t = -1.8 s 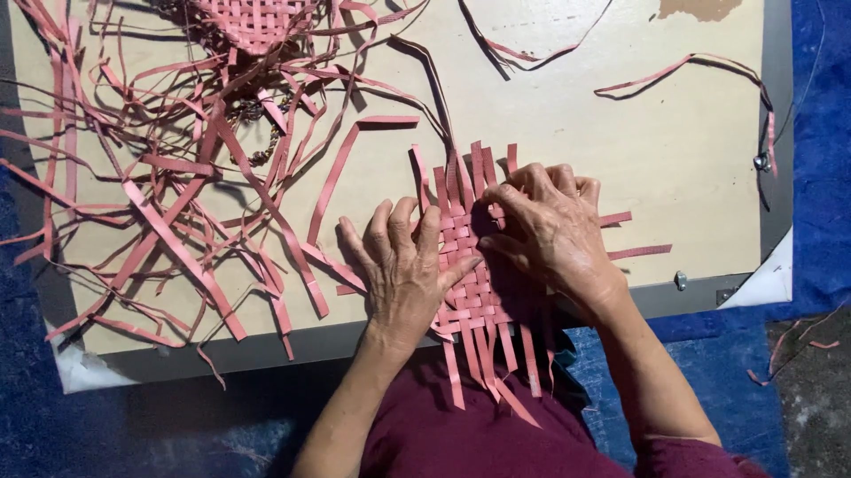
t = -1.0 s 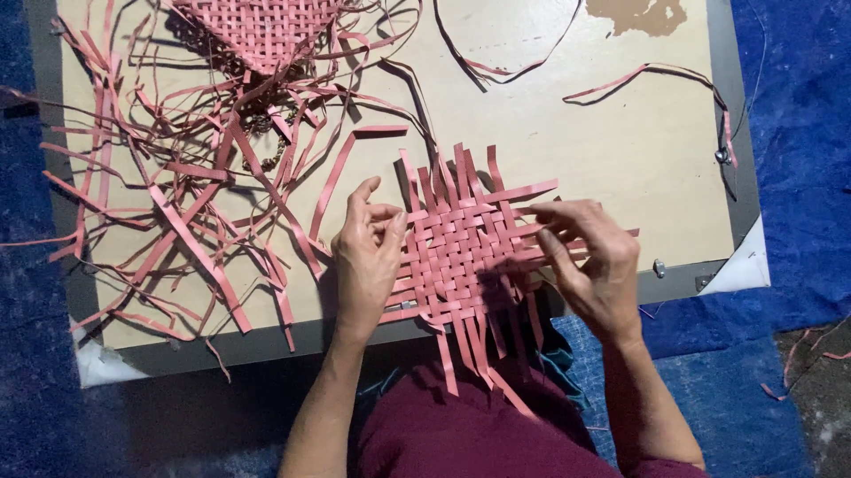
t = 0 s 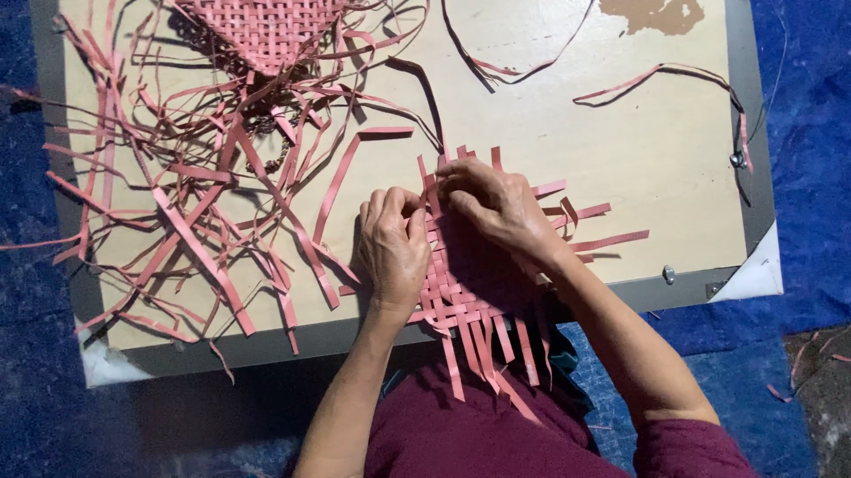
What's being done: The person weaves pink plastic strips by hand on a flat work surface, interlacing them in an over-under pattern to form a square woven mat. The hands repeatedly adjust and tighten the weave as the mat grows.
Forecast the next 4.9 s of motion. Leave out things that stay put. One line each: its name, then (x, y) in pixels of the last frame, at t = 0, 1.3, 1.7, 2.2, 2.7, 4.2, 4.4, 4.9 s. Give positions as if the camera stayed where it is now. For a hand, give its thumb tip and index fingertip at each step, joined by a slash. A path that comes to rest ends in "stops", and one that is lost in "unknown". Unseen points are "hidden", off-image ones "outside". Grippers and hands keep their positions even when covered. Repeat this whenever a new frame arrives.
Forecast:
left hand: (420, 213)/(416, 210) (420, 202)/(406, 209) (421, 209)/(402, 207) (417, 208)/(425, 188) (428, 213)/(429, 200) (419, 216)/(427, 208) (404, 230)/(423, 210) (430, 219)/(431, 210)
right hand: (447, 194)/(434, 173) (438, 205)/(439, 198) (437, 206)/(440, 199) (439, 209)/(438, 197) (470, 183)/(447, 151) (438, 151)/(446, 145) (423, 144)/(472, 136) (466, 98)/(455, 91)

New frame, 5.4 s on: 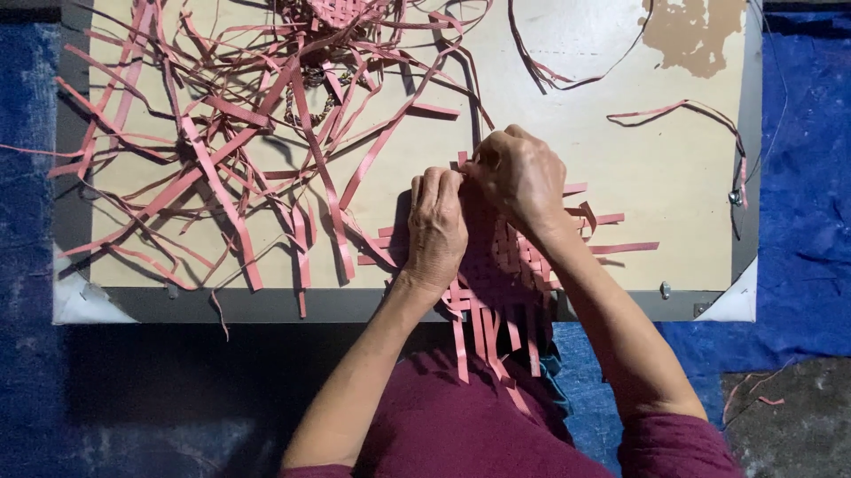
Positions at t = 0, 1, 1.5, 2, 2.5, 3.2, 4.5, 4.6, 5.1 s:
left hand: (457, 193)/(462, 188) (464, 192)/(466, 190) (469, 206)/(470, 190) (446, 202)/(465, 186) (435, 206)/(460, 195) (481, 200)/(502, 184) (495, 194)/(491, 190) stops
right hand: (472, 167)/(482, 161) (498, 192)/(510, 196) (501, 189)/(493, 179) (497, 194)/(504, 190) (495, 191)/(503, 190) (509, 190)/(506, 186) (511, 210)/(515, 218) (520, 191)/(520, 188) (538, 210)/(554, 177)

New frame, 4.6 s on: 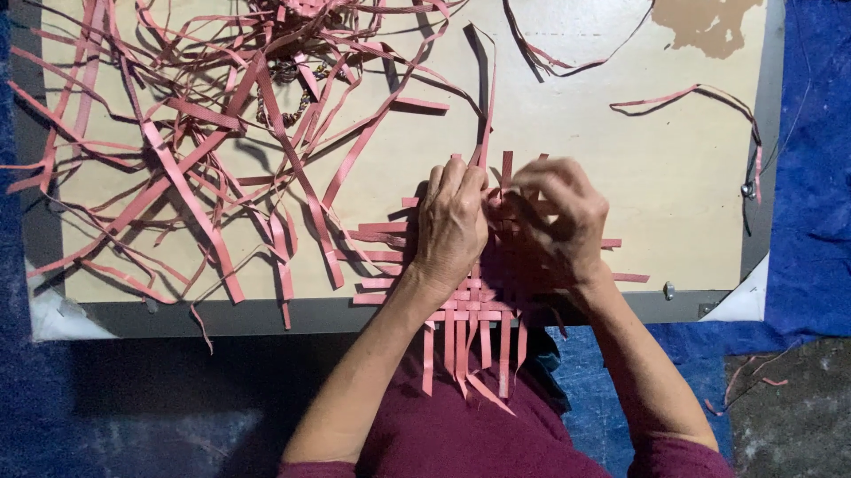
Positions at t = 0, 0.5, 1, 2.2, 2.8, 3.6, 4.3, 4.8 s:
small partly woven pink strip mat: (472, 258) (481, 258) (485, 257) (507, 251) (510, 255) (492, 244) (489, 244) (485, 247)
left hand: (487, 193)/(480, 191) (487, 193)/(485, 191) (487, 203)/(502, 200) (531, 240)/(562, 222) (526, 234)/(561, 228) (478, 208)/(514, 158) (480, 184)/(486, 149) (507, 177)/(496, 157)
right hand: (510, 191)/(510, 189) (530, 209)/(547, 175) (555, 209)/(563, 184) (588, 286)/(562, 252) (588, 293)/(560, 254) (541, 181)/(551, 146) (510, 174)/(519, 170) (515, 173)/(524, 171)

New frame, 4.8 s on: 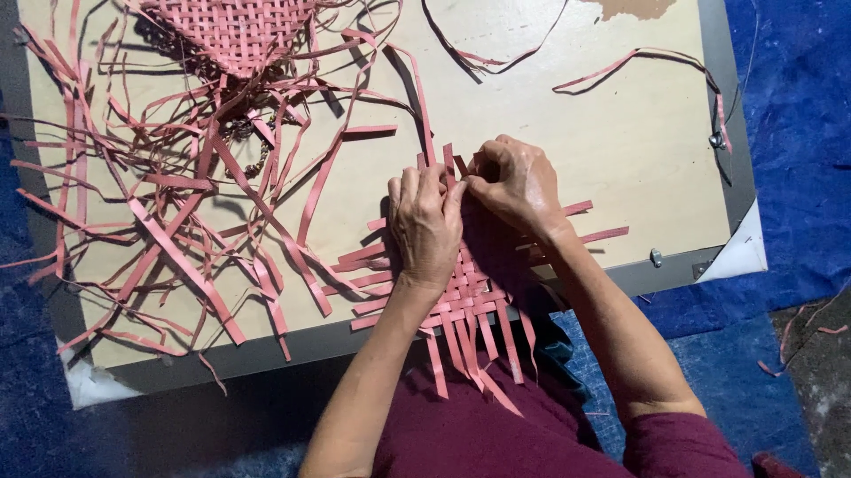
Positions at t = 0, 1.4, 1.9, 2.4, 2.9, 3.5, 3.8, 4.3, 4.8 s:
left hand: (462, 184)/(446, 168) (476, 188)/(462, 188) (474, 194)/(456, 206) (476, 191)/(458, 208) (470, 214)/(464, 214) (439, 179)/(457, 136) (439, 204)/(476, 175) (432, 204)/(468, 185) (425, 211)/(464, 176)
right hand: (471, 178)/(479, 174) (498, 190)/(499, 196) (511, 176)/(501, 158) (500, 190)/(509, 180) (501, 184)/(499, 175) (485, 166)/(482, 168) (484, 169)/(479, 167) (469, 171)/(474, 169) (473, 174)/(472, 175)

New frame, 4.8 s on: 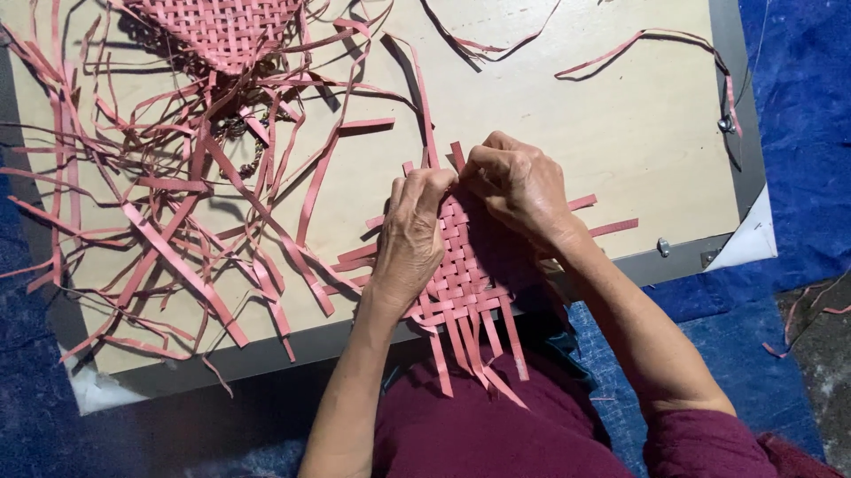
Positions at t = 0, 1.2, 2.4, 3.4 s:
left hand: (421, 220)/(459, 185) (425, 221)/(456, 189) (444, 213)/(472, 185) (447, 216)/(472, 186)
right hand: (469, 180)/(468, 181) (469, 180)/(464, 177) (561, 258)/(558, 238) (541, 271)/(521, 246)

